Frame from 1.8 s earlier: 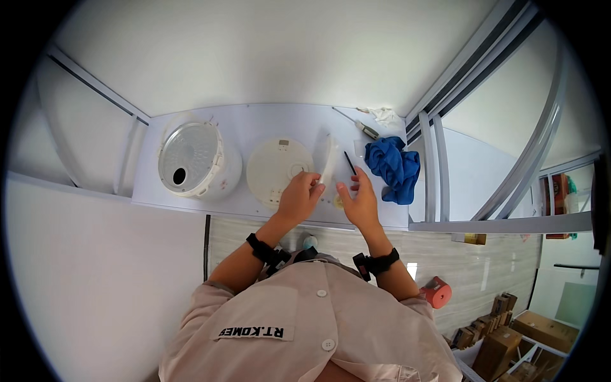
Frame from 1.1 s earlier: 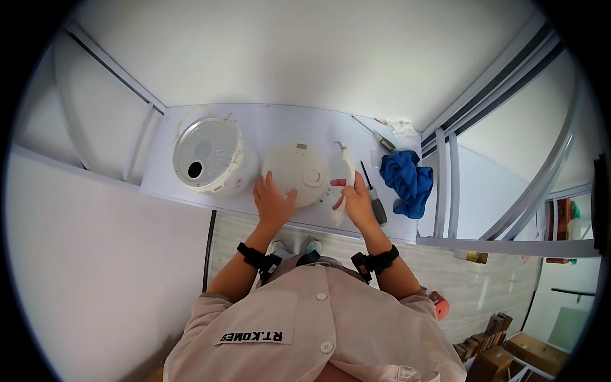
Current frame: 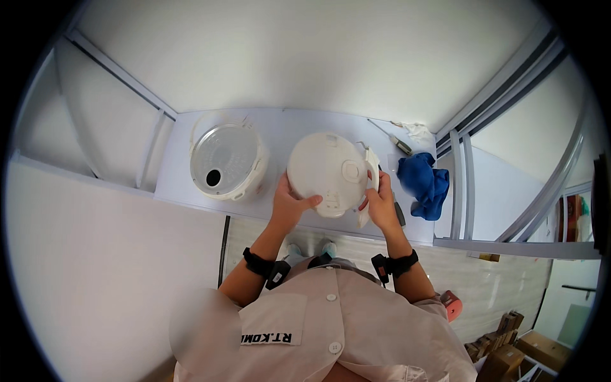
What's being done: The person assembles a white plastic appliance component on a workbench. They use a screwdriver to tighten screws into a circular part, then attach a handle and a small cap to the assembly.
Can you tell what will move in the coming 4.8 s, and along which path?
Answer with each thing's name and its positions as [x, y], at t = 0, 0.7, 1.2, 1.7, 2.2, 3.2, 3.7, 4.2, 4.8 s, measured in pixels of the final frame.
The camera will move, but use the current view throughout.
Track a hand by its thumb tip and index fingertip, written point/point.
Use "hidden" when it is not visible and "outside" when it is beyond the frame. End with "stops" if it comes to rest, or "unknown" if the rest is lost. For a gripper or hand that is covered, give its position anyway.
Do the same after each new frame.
round white plastic lid: [327, 174] [323, 180] [325, 179] [324, 176] [317, 174] [316, 168] [323, 165] [326, 166] [331, 159]
curved white plastic handle: [372, 180] [366, 179] [358, 177] [357, 174] [353, 172] [356, 168] [360, 164] [358, 161] [366, 153]
left hand: [316, 195]/[294, 166] [312, 219]/[316, 197] [324, 221]/[328, 194] [325, 223]/[331, 199] [315, 222]/[319, 195] [313, 218]/[318, 195] [323, 215]/[327, 194] [330, 218]/[334, 195] [338, 212]/[338, 181]
right hand: [367, 189]/[369, 173] [363, 191]/[371, 174] [353, 192]/[370, 164] [352, 187]/[370, 160] [345, 190]/[364, 159] [348, 186]/[368, 151] [351, 181]/[374, 149] [347, 175]/[371, 140] [354, 160]/[373, 137]

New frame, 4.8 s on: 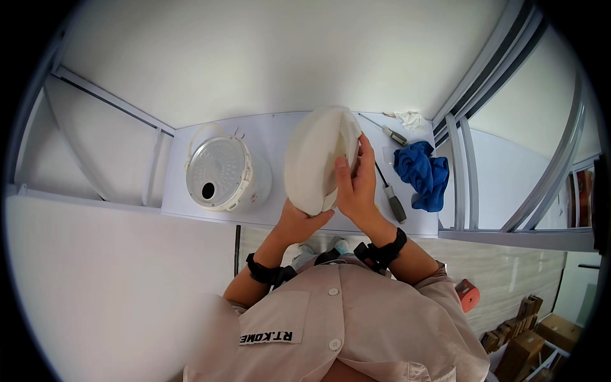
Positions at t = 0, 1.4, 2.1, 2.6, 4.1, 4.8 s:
round white plastic lid: [317, 160] [307, 190] stops
left hand: [330, 214]/[327, 182] [297, 222]/[314, 213] [304, 224]/[319, 210] [309, 230]/[317, 210] [341, 208]/[343, 206] [348, 218]/[351, 215]
right hand: [338, 160]/[358, 133] [334, 196]/[337, 178] [342, 203]/[347, 195] [364, 215]/[363, 206] [344, 217]/[347, 209] [388, 214]/[400, 198]

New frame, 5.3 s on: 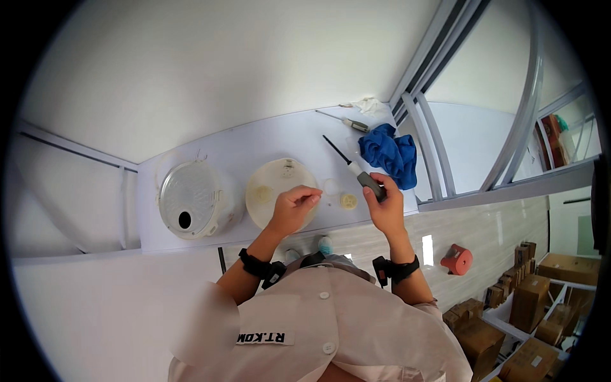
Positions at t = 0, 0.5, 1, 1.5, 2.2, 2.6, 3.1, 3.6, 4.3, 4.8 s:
large gray screwdriver with black shaft: [355, 169] [323, 202] [315, 206] [308, 209] [298, 217] [289, 219] [283, 223] [278, 223] [286, 223] [283, 237]
small metal screw: [321, 193] [276, 191] [270, 197] [272, 203] hidden hidden hidden hidden hidden hidden
left hand: [316, 198]/[319, 195] [267, 193]/[272, 187] [263, 199]/[269, 195] [266, 206]/[272, 200] [283, 224]/[283, 215] [280, 220]/[279, 215] [281, 223]/[280, 219] [282, 223]/[281, 219] [289, 221]/[289, 215] [290, 221]/[290, 216]
right hand: [365, 189]/[371, 177] [349, 212]/[349, 199] [341, 215]/[341, 202] [336, 218]/[331, 204] [313, 215]/[317, 200] [301, 221]/[300, 208] [291, 228]/[287, 217] [280, 231]/[274, 220] [295, 230]/[291, 219] [283, 245]/[284, 226]

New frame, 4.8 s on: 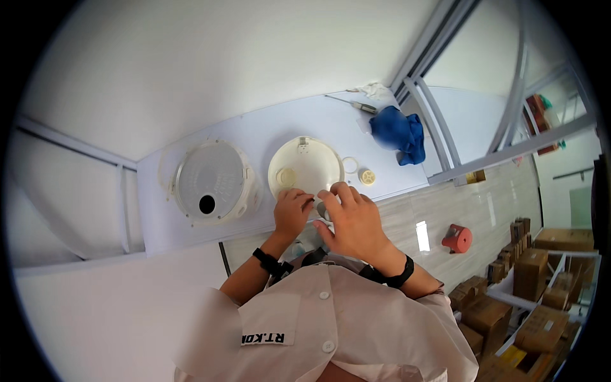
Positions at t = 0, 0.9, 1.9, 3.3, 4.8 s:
right hand: [320, 218]/[323, 196] [323, 223]/[335, 208] [315, 224]/[325, 208] [320, 218]/[334, 209] [324, 221]/[334, 218]

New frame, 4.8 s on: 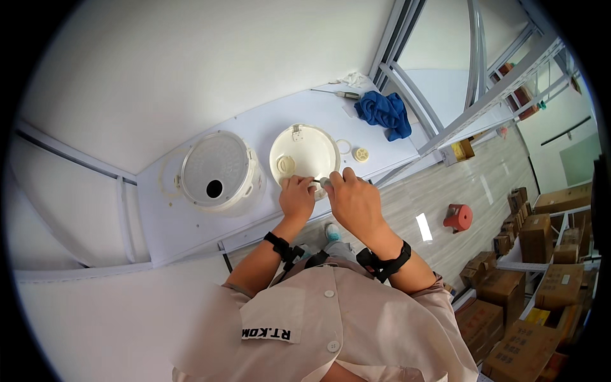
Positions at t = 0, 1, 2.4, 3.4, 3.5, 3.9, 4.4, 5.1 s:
large gray screwdriver with black shaft: [325, 182] [354, 173] [394, 138] [372, 127] [361, 129] [335, 135] [323, 154] [311, 160]
small metal screw: hidden hidden hidden [326, 161] [317, 162] [299, 162] hidden hidden
left hand: [313, 189]/[311, 180] [310, 181]/[306, 173] [345, 165]/[342, 165] [318, 165]/[321, 160] [310, 166]/[314, 162] [290, 166]/[296, 162] [307, 183]/[305, 176] [312, 201]/[302, 178]
right hand: [329, 191]/[338, 186] [370, 161]/[378, 137] [394, 128]/[388, 110] [400, 123]/[402, 94] [391, 125]/[392, 97] [364, 131]/[369, 106] [333, 147]/[344, 125] [308, 163]/[316, 139]

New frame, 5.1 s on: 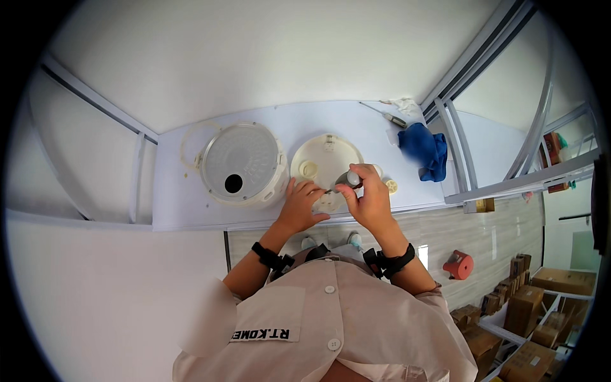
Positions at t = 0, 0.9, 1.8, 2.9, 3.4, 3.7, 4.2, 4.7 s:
large gray screwdriver with black shaft: [340, 185] [324, 213] [354, 203] [352, 203] stops
left hand: [327, 218]/[324, 192] [332, 213]/[331, 198] [338, 211]/[335, 190] stops
right hand: [336, 187]/[351, 166] [319, 218]/[325, 208] [356, 216]/[369, 197] [350, 206]/[367, 198] [351, 205]/[368, 198] [351, 204]/[368, 197] [346, 205]/[363, 201] [351, 211]/[365, 204]

